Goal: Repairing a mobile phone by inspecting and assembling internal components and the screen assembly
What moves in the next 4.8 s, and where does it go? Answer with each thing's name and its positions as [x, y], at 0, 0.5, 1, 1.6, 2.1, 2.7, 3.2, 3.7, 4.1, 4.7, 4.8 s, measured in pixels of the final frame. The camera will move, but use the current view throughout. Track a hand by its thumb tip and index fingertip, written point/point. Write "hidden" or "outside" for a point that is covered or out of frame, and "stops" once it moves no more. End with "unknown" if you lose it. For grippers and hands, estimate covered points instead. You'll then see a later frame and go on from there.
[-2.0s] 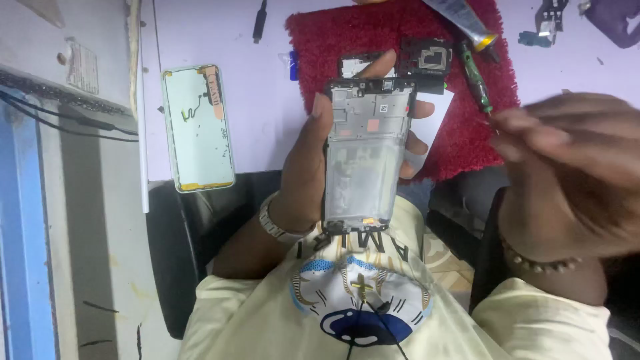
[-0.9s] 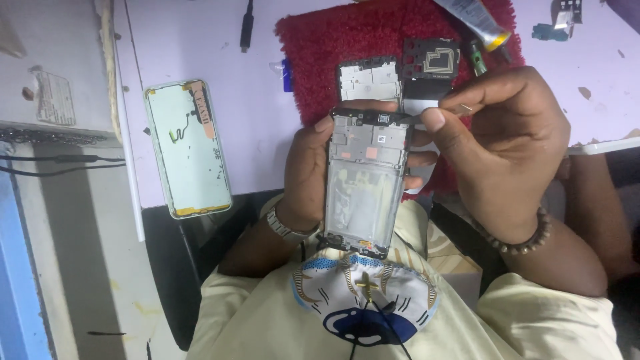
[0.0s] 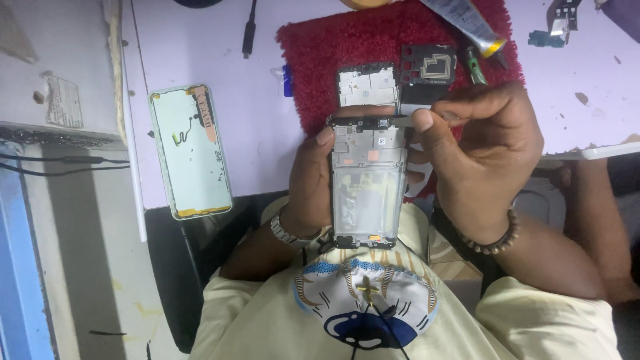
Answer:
grey phone mid-frame: [367, 182] [380, 185] [373, 185] [369, 182] [367, 175] stops
thin metal scalpel blade: [408, 121] [416, 132] [408, 120] [406, 121] [406, 130] [403, 124] [402, 126] [405, 129] [404, 125] hidden hidden
left hand: [331, 133]/[388, 113] [341, 155]/[384, 118] [325, 142]/[381, 110] [371, 145]/[383, 114] [373, 142]/[381, 122] [373, 124]/[377, 118] [368, 128]/[374, 122] [370, 129]/[376, 126] [369, 127]/[380, 123] [357, 118]/[377, 114] [360, 117]/[380, 111]
right hand: [421, 110]/[454, 116] [411, 132]/[434, 154] [419, 110]/[454, 115] [418, 115]/[444, 116] [418, 129]/[430, 144] [414, 127]/[424, 131] [413, 126]/[425, 138] [416, 127]/[422, 139] [415, 124]/[422, 133] [467, 89]/[445, 85] [475, 92]/[475, 87]

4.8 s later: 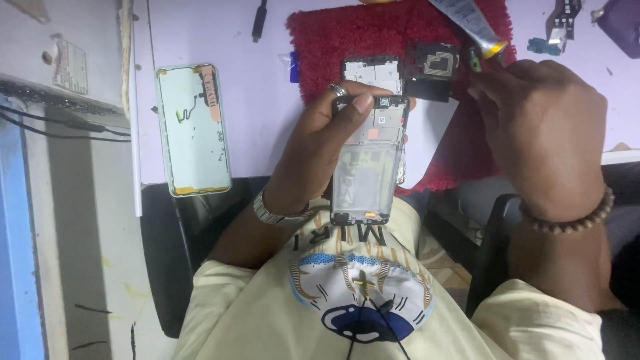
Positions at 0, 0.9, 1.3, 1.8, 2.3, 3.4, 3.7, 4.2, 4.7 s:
grey phone mid-frame: [368, 160] [366, 180] [365, 180] [363, 185] [368, 188] [363, 195] [365, 197] [335, 181] [328, 174]
small square earpiece speaker: [384, 102] hidden hidden hidden [404, 119] [408, 117] [412, 124] hidden hidden
left hand: [366, 100]/[385, 97] [369, 118]/[388, 114] [370, 118]/[389, 114] [373, 118]/[391, 118] [376, 124]/[395, 122] [373, 127]/[386, 129] [373, 137]/[387, 134] [331, 122]/[341, 118] [322, 115]/[331, 112]
right hand: [476, 89]/[476, 84] [395, 133]/[403, 113] [393, 127]/[399, 118] [397, 128]/[400, 116] [410, 113]/[415, 114] [414, 113]/[413, 119] [418, 119]/[419, 121] [509, 79]/[509, 86] [477, 137]/[478, 138]

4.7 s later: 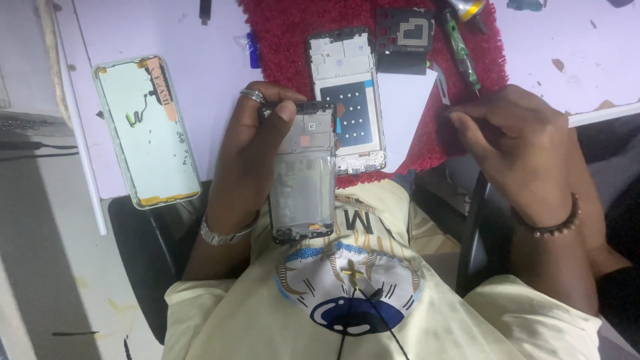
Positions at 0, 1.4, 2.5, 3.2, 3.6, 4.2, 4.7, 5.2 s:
grey phone mid-frame: [302, 172] [315, 176] [335, 187] [351, 190] [349, 193] [341, 197] [346, 184] [349, 170]
thin metal scalpel blade: [443, 89] hidden [377, 134] [386, 140] [382, 139] [377, 141] [369, 136] [406, 144]
left hand: [287, 108]/[298, 102] [295, 115]/[302, 107] [343, 154]/[342, 124] [355, 158]/[354, 129] [355, 158]/[353, 129] [349, 158]/[349, 128] [352, 148]/[345, 118] [354, 149]/[348, 119]
right hand: [457, 114]/[458, 115] [448, 79]/[453, 78] [386, 142]/[396, 139] [395, 146]/[406, 150] [394, 144]/[403, 142] [389, 147]/[400, 140] [373, 146]/[389, 131] [371, 129]/[381, 126]

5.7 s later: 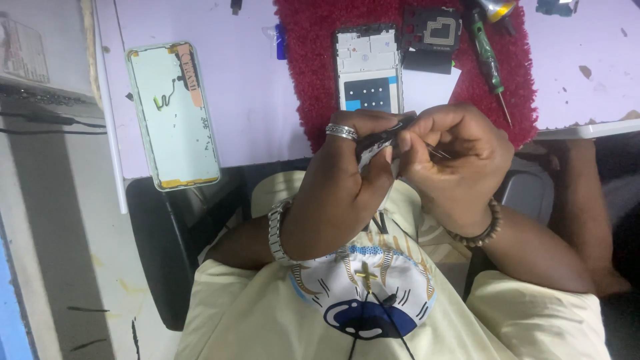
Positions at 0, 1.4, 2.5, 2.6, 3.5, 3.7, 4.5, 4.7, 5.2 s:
grey phone mid-frame: [380, 152] [298, 122] [282, 105] stops
white phone screen assembly with blue and black patch: [368, 88] [368, 88] [368, 88] [368, 88] [368, 88] [368, 88] [368, 88] [367, 105] [365, 119]
tiny black phone component: hidden [427, 104] [425, 110] [428, 107] [420, 106] [423, 120] [446, 91] [435, 100] [417, 139]
left hand: [384, 152]/[385, 121] [302, 69]/[283, 35] [424, 108]/[418, 109] [422, 100]/[416, 115] [407, 105]/[405, 124] [415, 118]/[408, 140] [381, 186]/[381, 136] [377, 172]/[375, 151] [389, 185]/[375, 162]
right hand: [406, 129]/[415, 133] [434, 98]/[442, 116] [429, 107]/[441, 109] [431, 105]/[443, 110] [455, 114]/[455, 109] [447, 132]/[435, 121] [453, 90]/[454, 97] [438, 102]/[439, 108] [419, 139]/[422, 137]

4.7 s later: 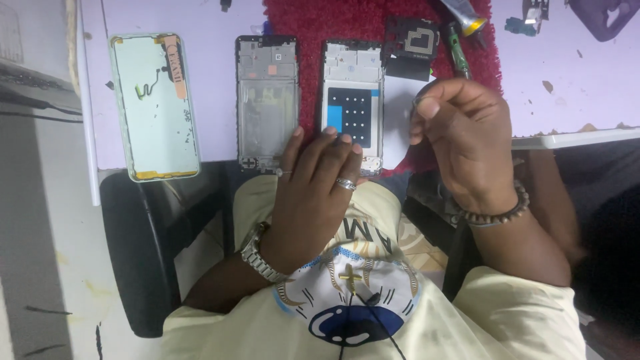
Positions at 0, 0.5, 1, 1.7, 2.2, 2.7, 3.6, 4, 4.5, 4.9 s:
white phone screen assembly with blue and black patch: [353, 106] [352, 119] [386, 139] [407, 199] stops
tiny black phone component: [417, 100] [400, 135] [413, 159] [449, 152] hidden hidden hidden hidden hidden hidden
left hand: [361, 170]/[360, 148] [373, 183]/[360, 157] [355, 215]/[309, 137] [392, 203]/[390, 133] [392, 210]/[395, 142] [391, 210]/[396, 143] [392, 213]/[396, 146] stops
right hand: [420, 102]/[421, 108] [402, 135]/[405, 132] [417, 161]/[423, 160] [463, 144]/[470, 162] [452, 155]/[454, 158] [457, 161]/[453, 158] [456, 169]/[448, 162] [457, 168]/[449, 163] [465, 165]/[453, 165] [458, 170]/[450, 169]

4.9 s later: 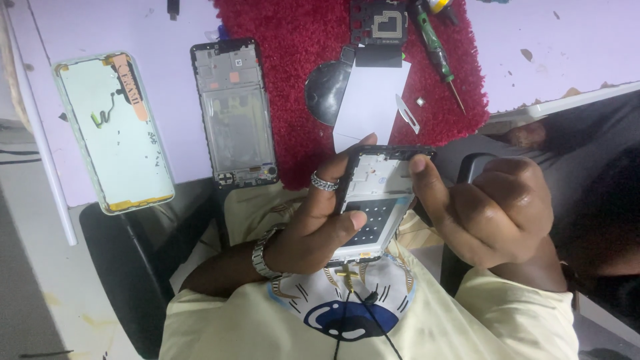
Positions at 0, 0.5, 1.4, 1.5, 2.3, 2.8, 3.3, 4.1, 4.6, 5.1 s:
white phone screen assembly with blue and black patch: [377, 205] [362, 214] [370, 207] [369, 205] [362, 199] [357, 195] [334, 189] [350, 185] [347, 185] [345, 181]
thin metal scalpel blade: [408, 114] [408, 114] [408, 114] [408, 114] [408, 114] [408, 114] [408, 114] [408, 114] [381, 127] [361, 136]
left hand: [363, 215]/[368, 143] [368, 191]/[356, 153] [382, 172]/[374, 140] [382, 169]/[371, 146] [368, 161]/[370, 143] [349, 148]/[349, 134] [319, 139]/[313, 127] [338, 141]/[337, 128] [338, 137]/[338, 124] [336, 136]/[336, 125]
right hand: [428, 162]/[419, 163] [407, 178]/[397, 162] [397, 158]/[419, 128] [393, 161]/[414, 126] [391, 149]/[400, 145] [439, 122]/[446, 118] [449, 74]/[462, 68] [423, 113]/[433, 115] [396, 132]/[394, 127] [368, 148]/[377, 139]

